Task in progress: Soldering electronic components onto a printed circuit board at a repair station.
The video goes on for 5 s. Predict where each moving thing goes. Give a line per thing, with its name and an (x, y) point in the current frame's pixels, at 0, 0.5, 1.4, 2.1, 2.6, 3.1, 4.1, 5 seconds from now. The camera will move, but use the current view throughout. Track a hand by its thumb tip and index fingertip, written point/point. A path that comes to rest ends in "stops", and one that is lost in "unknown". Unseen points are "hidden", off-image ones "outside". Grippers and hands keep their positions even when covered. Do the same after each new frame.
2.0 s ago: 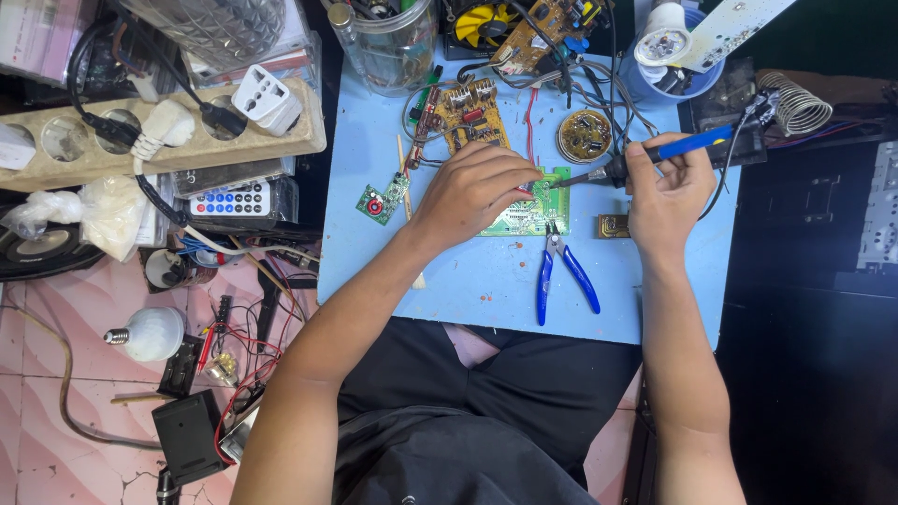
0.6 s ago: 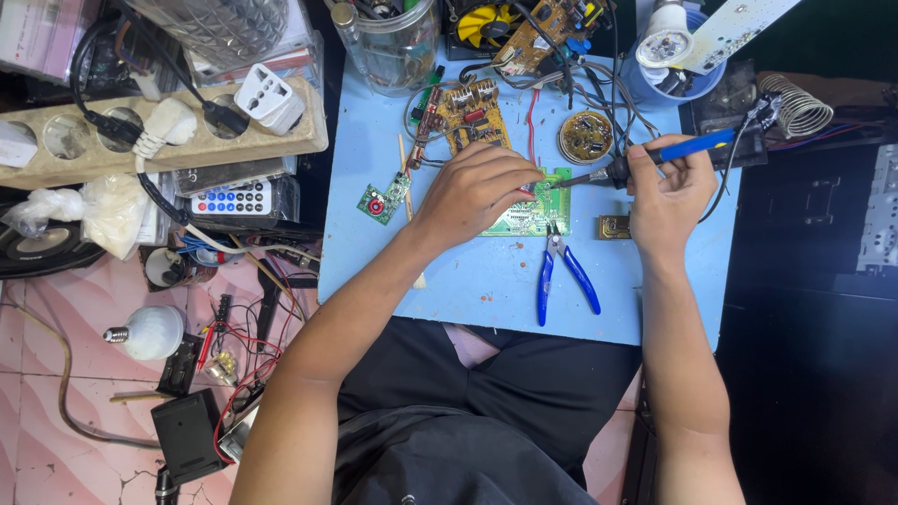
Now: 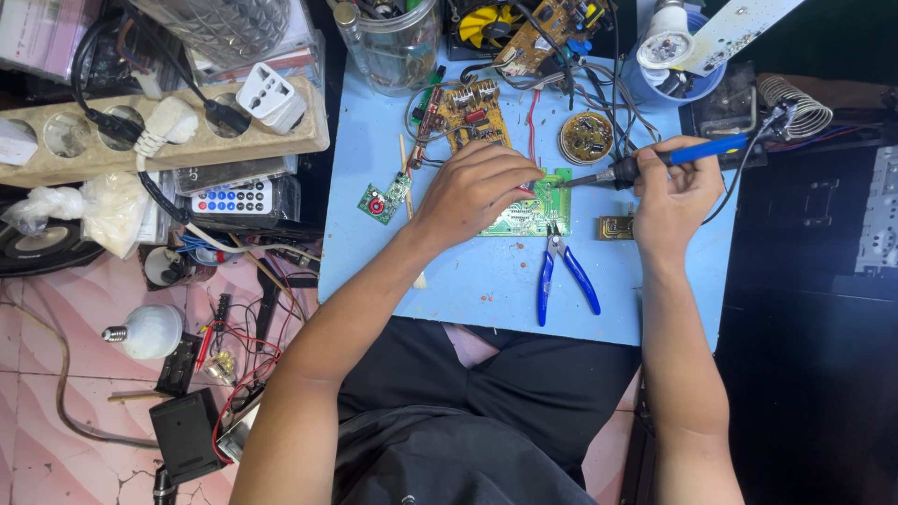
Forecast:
blue soldering iron: (662, 160) (654, 162) (656, 162) (668, 164) (684, 169) (709, 153) (829, 221) (825, 145)
red solder wire spool: (529, 184) (513, 172) (515, 175) (503, 147) (500, 140) (499, 137) (493, 138) (491, 140)
left hand: (533, 191)/(537, 177) (521, 177)/(523, 162) (522, 178)/(525, 163) (508, 158)/(516, 129) (499, 152)/(503, 143) (500, 156)/(484, 149) (498, 157)/(477, 154) (498, 156)/(475, 155)
right hand: (648, 150)/(652, 147) (639, 155)/(643, 152) (643, 152)/(647, 152) (659, 149)/(665, 152) (678, 150)/(688, 154) (703, 134)/(706, 139) (846, 233)/(851, 222) (828, 136)/(847, 134)

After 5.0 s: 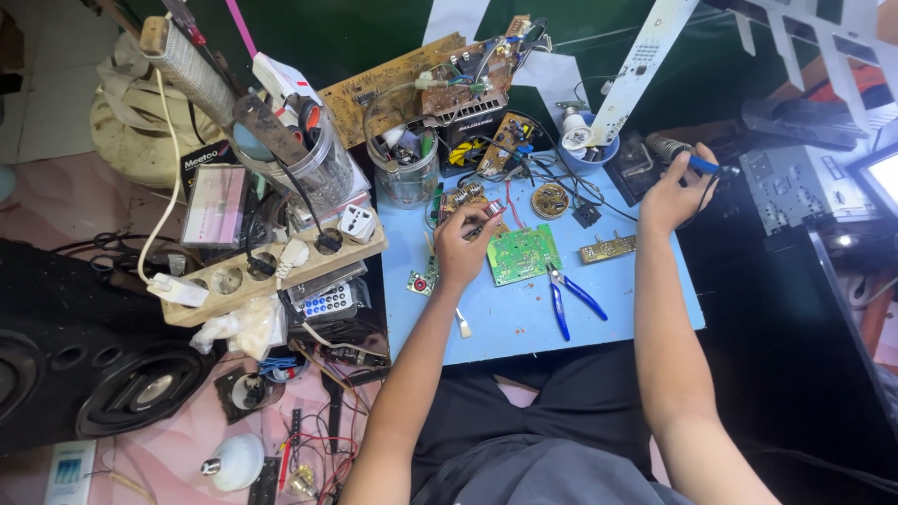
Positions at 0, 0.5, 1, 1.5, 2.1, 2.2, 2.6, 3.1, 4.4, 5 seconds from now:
red solder wire spool: (494, 209) (499, 208) (513, 200) (536, 177) (534, 191) (534, 193) (537, 201) (531, 199) (543, 200) (540, 195)
left hand: (501, 218)/(486, 221) (504, 218)/(491, 221) (520, 207)/(510, 210) (535, 187)/(538, 185) (541, 203)/(541, 188) (543, 203)/(542, 186) (543, 207)/(543, 191) (540, 204)/(542, 193) stops
right hand: (688, 155)/(698, 151) (641, 178)/(683, 171) (529, 216)/(538, 195) (553, 182)/(554, 183) (551, 189)/(552, 184) (545, 195)/(548, 186) (551, 183)/(556, 176) (541, 195)/(547, 182) (555, 179)/(556, 177) (562, 178)/(565, 178)

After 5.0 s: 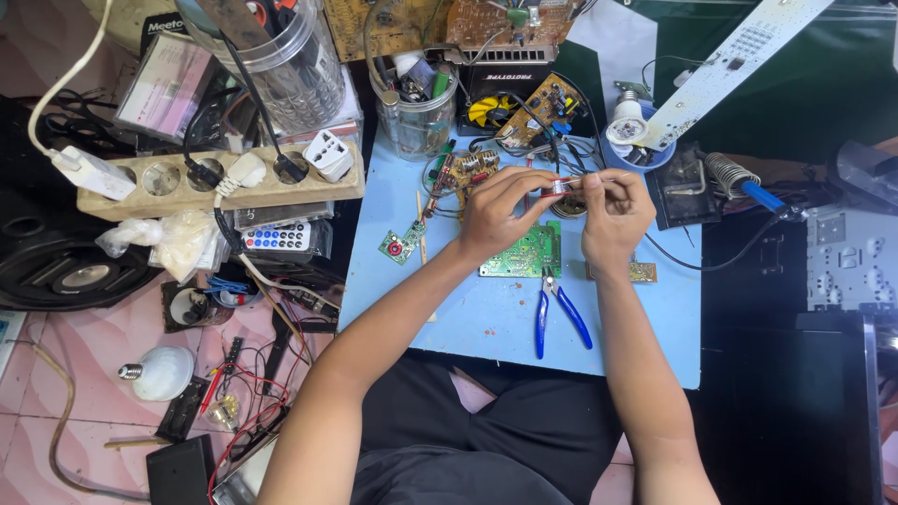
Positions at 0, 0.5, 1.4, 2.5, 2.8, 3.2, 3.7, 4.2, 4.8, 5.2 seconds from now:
blue soldering iron: (747, 187) (747, 187) (747, 187) (747, 187) (744, 186) (753, 198) (755, 215) (760, 227) (751, 234) (773, 208)
right hand: (590, 173)/(593, 175) (586, 174)/(589, 176) (616, 166)/(608, 171) (758, 224)/(793, 212) (763, 194)/(766, 193) (770, 204)/(776, 200) (774, 267)/(777, 221) (751, 234)/(780, 228) (718, 232)/(753, 235) (761, 196)/(796, 206)

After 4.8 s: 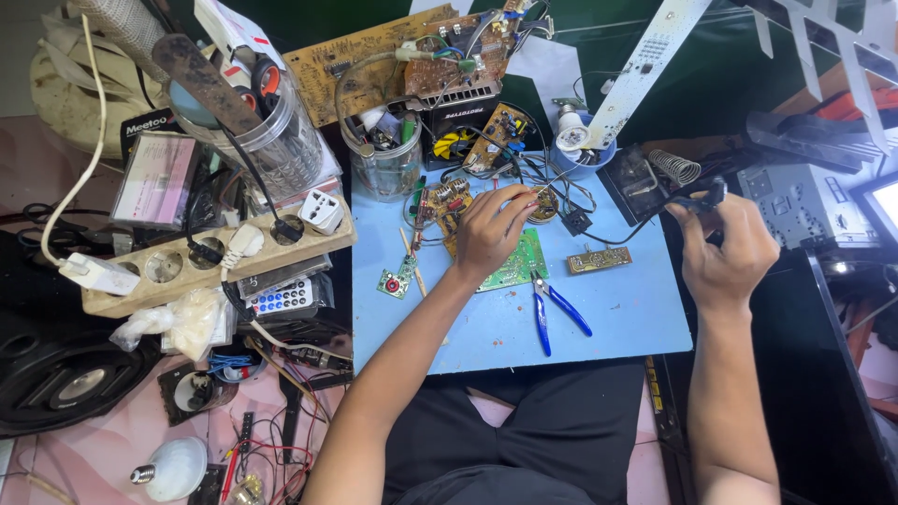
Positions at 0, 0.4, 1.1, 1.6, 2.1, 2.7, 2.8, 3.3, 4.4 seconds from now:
blue soldering iron: (697, 201) (709, 176) (700, 188) (636, 170) (627, 187) stops
red solder wire spool: (528, 203) (527, 203) (519, 200) (511, 186) (515, 189) stops
left hand: (532, 206)/(534, 196) (529, 205)/(532, 196) (524, 198)/(523, 187) (516, 188)/(516, 181) (521, 187)/(521, 180) (525, 188)/(525, 182) stops
right hand: (671, 203)/(699, 200) (696, 168)/(726, 170) (734, 158)/(725, 174) (625, 173)/(635, 159) (618, 185)/(631, 177) (612, 192)/(631, 193) (615, 191)/(633, 192) (622, 189)/(636, 189) (669, 193)/(635, 189)

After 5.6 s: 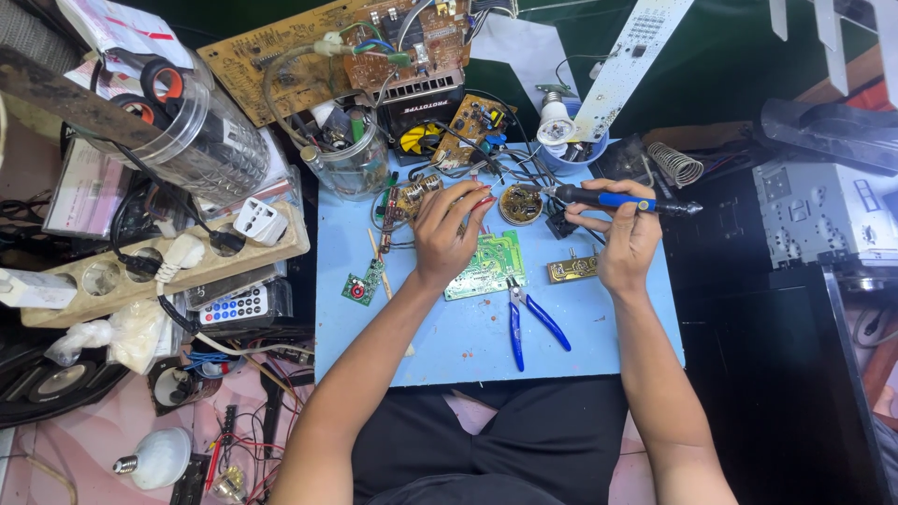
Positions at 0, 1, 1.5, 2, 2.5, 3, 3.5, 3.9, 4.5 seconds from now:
blue soldering iron: (603, 199) (604, 199) (616, 194) (605, 201) (589, 173) (586, 198) stops
red solder wire spool: (484, 199) (483, 200) (477, 186) (454, 220) (465, 234) (454, 241) (449, 237) (449, 227) (441, 216)
left hand: (489, 198)/(489, 192) (489, 198)/(490, 190) (486, 194)/(491, 189) (463, 225)/(466, 207) (468, 231)/(474, 226) (460, 236)/(467, 234) (456, 236)/(464, 232) (446, 224)/(452, 217) (435, 215)/(446, 207)
right hand: (636, 205)/(609, 192) (643, 209)/(610, 196) (613, 191)/(621, 183) (593, 196)/(611, 184) (568, 177)/(571, 172) (572, 194)/(578, 191) (572, 195)/(577, 196) (575, 192)/(582, 195) (579, 190)/(586, 193)

